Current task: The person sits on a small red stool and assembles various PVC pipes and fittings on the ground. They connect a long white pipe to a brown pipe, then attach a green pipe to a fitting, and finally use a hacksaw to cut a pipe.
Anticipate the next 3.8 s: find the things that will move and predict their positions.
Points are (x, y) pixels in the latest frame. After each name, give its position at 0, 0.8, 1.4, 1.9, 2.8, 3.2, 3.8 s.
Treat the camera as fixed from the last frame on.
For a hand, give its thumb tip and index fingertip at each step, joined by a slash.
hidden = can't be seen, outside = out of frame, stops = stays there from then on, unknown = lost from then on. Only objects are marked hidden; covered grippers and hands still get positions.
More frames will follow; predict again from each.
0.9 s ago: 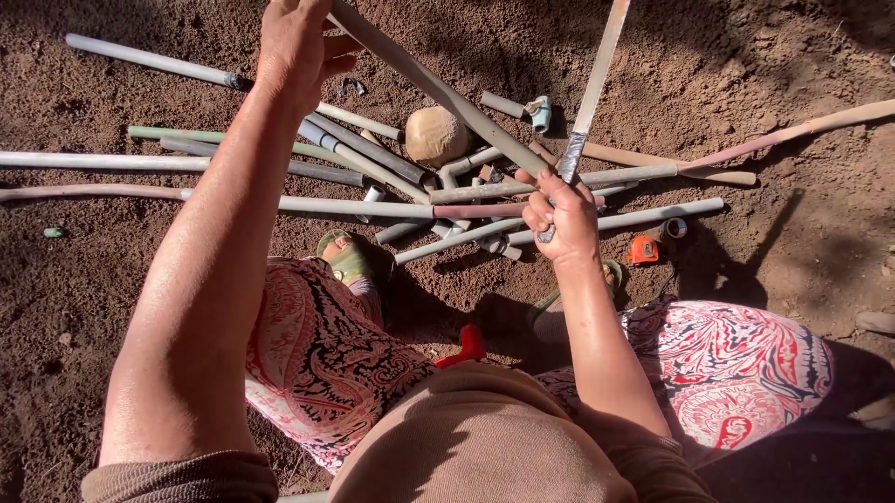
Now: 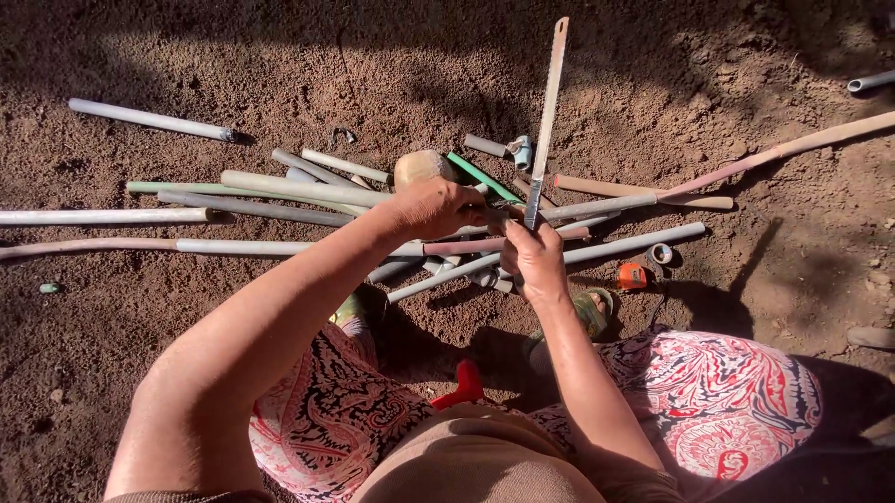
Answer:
grey-green PVC pipe: (361, 197) (309, 190) (352, 211) (352, 182) (346, 186) stops
hacksaw blade: (547, 126) (569, 64) (446, 181) (456, 184) (448, 172) (446, 185) (451, 176)
left hand: (487, 218)/(486, 209) (404, 174)/(397, 173) (415, 195)/(408, 187) (410, 169)/(410, 153) (278, 189)/(278, 201) (286, 195)/(288, 210) (411, 176)/(409, 168)
right hand: (512, 226)/(513, 220) (535, 153)/(539, 152) (462, 218)/(462, 211) (473, 228)/(473, 224) (463, 214)/(464, 209) (457, 214)/(460, 210) (467, 216)/(469, 211)

